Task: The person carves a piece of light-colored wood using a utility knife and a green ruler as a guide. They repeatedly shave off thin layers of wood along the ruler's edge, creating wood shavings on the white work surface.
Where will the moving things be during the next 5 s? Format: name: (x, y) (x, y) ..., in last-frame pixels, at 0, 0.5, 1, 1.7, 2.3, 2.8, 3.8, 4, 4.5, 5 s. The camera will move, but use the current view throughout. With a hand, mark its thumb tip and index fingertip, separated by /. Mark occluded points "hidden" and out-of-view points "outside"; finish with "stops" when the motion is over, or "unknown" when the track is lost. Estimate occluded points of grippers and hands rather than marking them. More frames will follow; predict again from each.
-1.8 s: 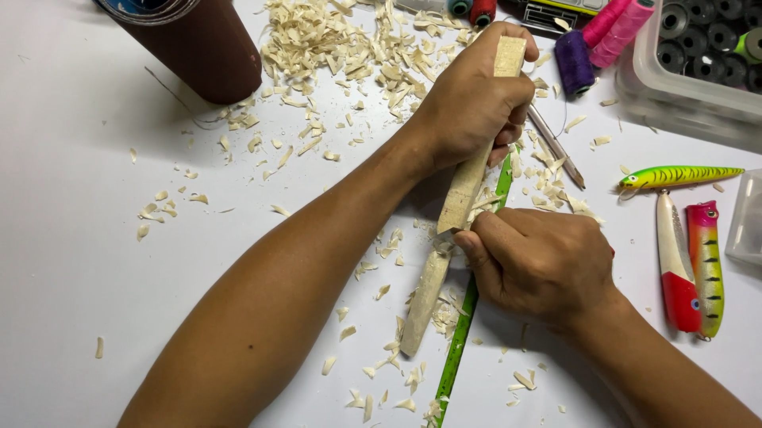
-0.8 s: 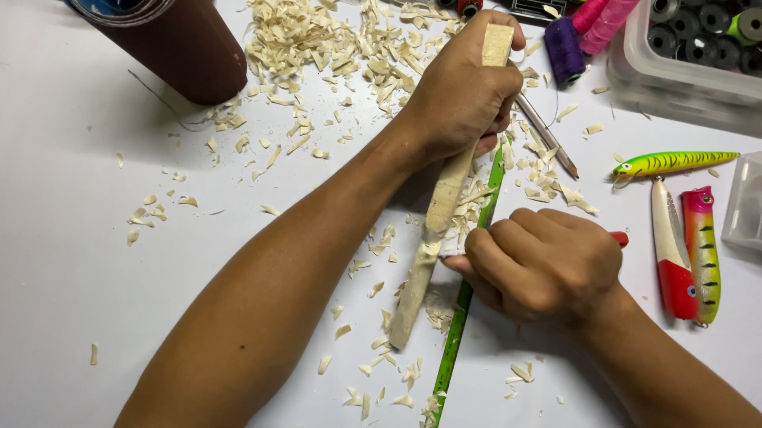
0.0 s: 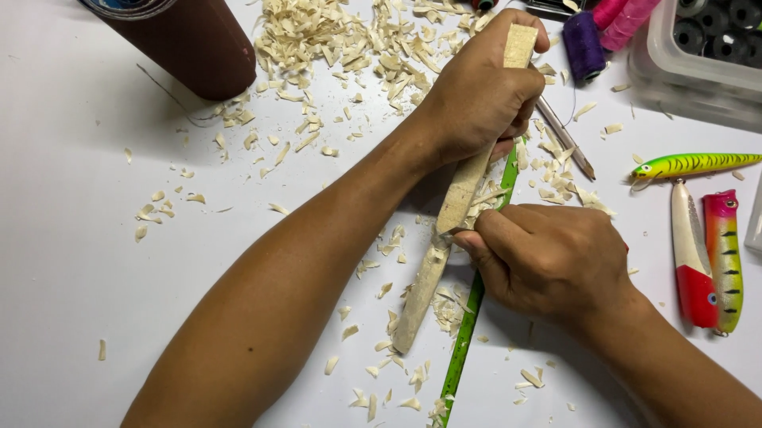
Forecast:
red utility knife: (454, 233) (456, 239) (448, 232) (448, 236) (448, 241) (452, 249) (450, 230) (448, 232) stops
right hand: (467, 231)/(507, 253) (467, 239)/(503, 256) (461, 233)/(501, 264) (457, 241)/(499, 265) (456, 247)/(498, 266) (450, 250)/(505, 270) (459, 231)/(501, 252) (459, 235)/(503, 254) (460, 236)/(503, 259) (458, 242)/(501, 260)

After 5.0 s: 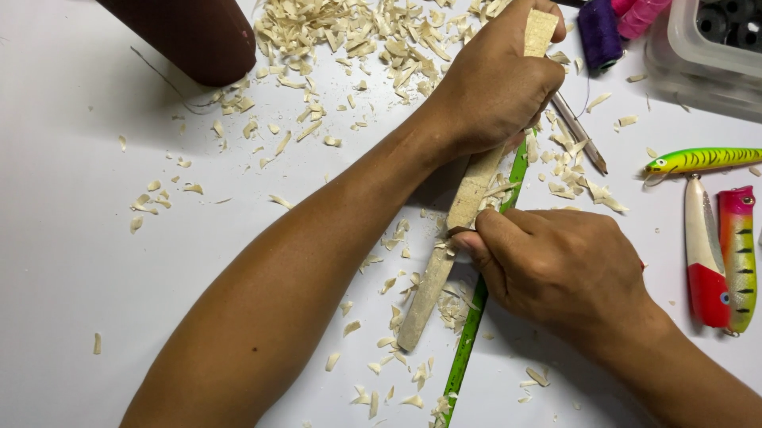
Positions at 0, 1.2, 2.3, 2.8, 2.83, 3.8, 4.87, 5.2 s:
red utility knife: (455, 232) (494, 227) (463, 234) (462, 235) (462, 235) (478, 233) (470, 231) (462, 231)
left hand: (539, 86)/(556, 44) (543, 75)/(556, 42) (544, 69)/(547, 37) (539, 73)/(548, 36) (539, 73)/(548, 37) (543, 69)/(545, 37) stops
right hand: (465, 237)/(510, 256) (504, 237)/(539, 253) (472, 239)/(512, 264) (469, 245)/(506, 264) (469, 246)/(506, 265) (495, 248)/(529, 274) (476, 241)/(511, 259) (476, 239)/(514, 257)

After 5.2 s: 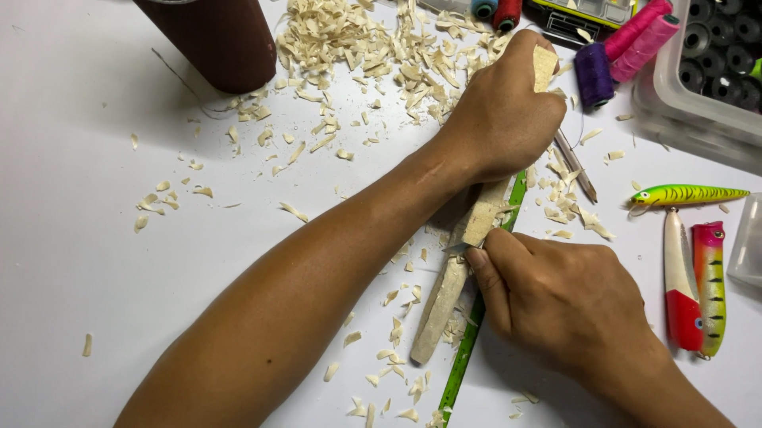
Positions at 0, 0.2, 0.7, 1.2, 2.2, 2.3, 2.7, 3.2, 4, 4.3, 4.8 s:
red utility knife: (463, 248) (472, 253) (471, 247) (471, 246) (471, 248) (470, 247) (472, 250) (471, 252) (469, 258) (470, 253) (474, 260)
left hand: (546, 102)/(551, 72) (545, 104)/(556, 75) (552, 111)/(573, 81) (549, 110)/(568, 86) (548, 113)/(566, 85) (550, 112)/(567, 85) (548, 113)/(567, 87) (549, 115)/(566, 90) (547, 115)/(565, 90) stops
right hand: (476, 256)/(511, 275) (489, 256)/(522, 277) (482, 246)/(516, 269) (483, 248)/(513, 267) (479, 251)/(507, 268) (477, 252)/(507, 268) (480, 255)/(512, 272) (478, 258)/(511, 272) (478, 263)/(515, 279) (475, 263)/(514, 276) (479, 272)/(520, 285)

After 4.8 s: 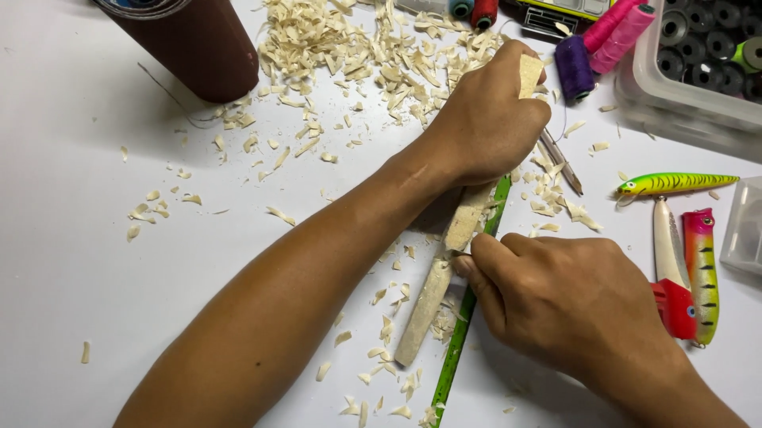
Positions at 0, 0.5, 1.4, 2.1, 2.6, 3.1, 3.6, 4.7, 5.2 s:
red utility knife: (460, 254) (468, 259) (473, 275) (475, 273) (473, 270) (469, 266) (482, 270) (479, 264) (473, 267)
left hand: (526, 108)/(537, 85) (528, 106)/(535, 87) (526, 100)/(530, 77) (527, 100)/(534, 78) (525, 99)/(524, 85) (528, 94)/(519, 84) (528, 99)/(519, 89) (528, 102)/(541, 79) (528, 103)/(542, 78)
right hand: (465, 266)/(505, 277) (481, 274)/(517, 295) (501, 261)/(508, 280) (505, 265)/(512, 280) (514, 257)/(513, 271) (519, 238)/(514, 267) (500, 272)/(516, 276) (503, 259)/(514, 261) (505, 256)/(513, 265)

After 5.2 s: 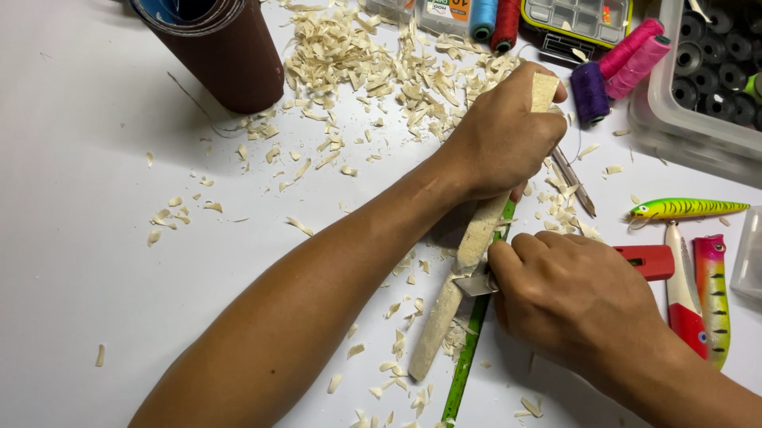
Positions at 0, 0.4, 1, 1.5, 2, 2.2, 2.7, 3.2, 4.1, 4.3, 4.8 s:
light-colored carved wood piece: (481, 231) (474, 228) (481, 233) (491, 229) (489, 227) (488, 225) (483, 220) (479, 212) (482, 233) (482, 233) (491, 230)
red utility knife: (485, 284) (477, 279) (485, 272) (528, 258) (534, 265) (539, 281) (549, 282) (525, 285) (524, 282) (522, 281) (508, 277)
left hand: (547, 128)/(560, 104) (547, 126)/(559, 108) (546, 125)/(550, 110) (557, 121)/(566, 111) (546, 109)/(570, 90) (545, 105)/(568, 84) (533, 104)/(571, 79) (521, 96)/(567, 67) (531, 85)/(544, 73) (551, 65)/(554, 84) (585, 95)/(557, 91)
right hand: (517, 275)/(524, 284) (517, 256)/(518, 277) (505, 276)/(515, 272) (530, 256)/(527, 269) (517, 267)/(514, 250) (526, 299)/(501, 257) (526, 296)/(547, 184) (491, 300)/(501, 249) (538, 294)/(508, 275) (530, 284)/(501, 272) (524, 286)/(509, 278)

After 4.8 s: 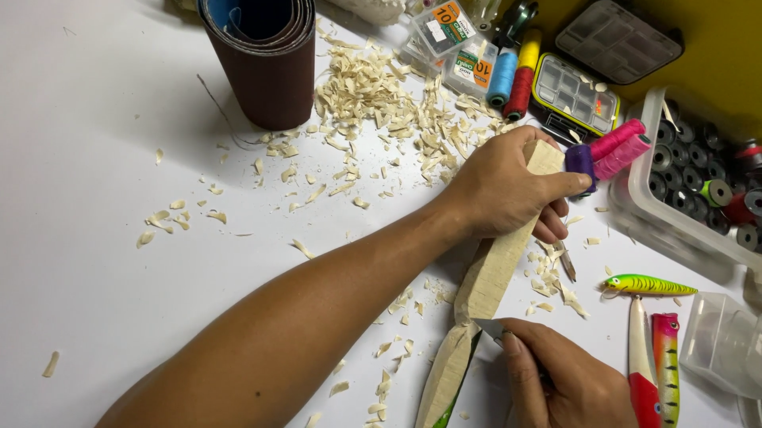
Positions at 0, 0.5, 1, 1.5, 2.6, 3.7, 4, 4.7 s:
red utility knife: (498, 331) (484, 325) (477, 329) (488, 316) (540, 363) (501, 316) (494, 315) (489, 322)
left hand: (590, 178)/(563, 168) (556, 185)/(557, 163) (556, 175)/(549, 159) (556, 176)/(548, 157) (552, 175)/(550, 139) (555, 185)/(552, 144) (548, 182)/(543, 143) (545, 177)/(540, 143)
right hand: (514, 341)/(497, 331) (493, 336)/(501, 361) (486, 338)/(485, 345) (499, 327)/(495, 329) (522, 375)/(504, 334) (517, 327)/(513, 325) (508, 325)/(500, 325) (498, 333)/(499, 347)

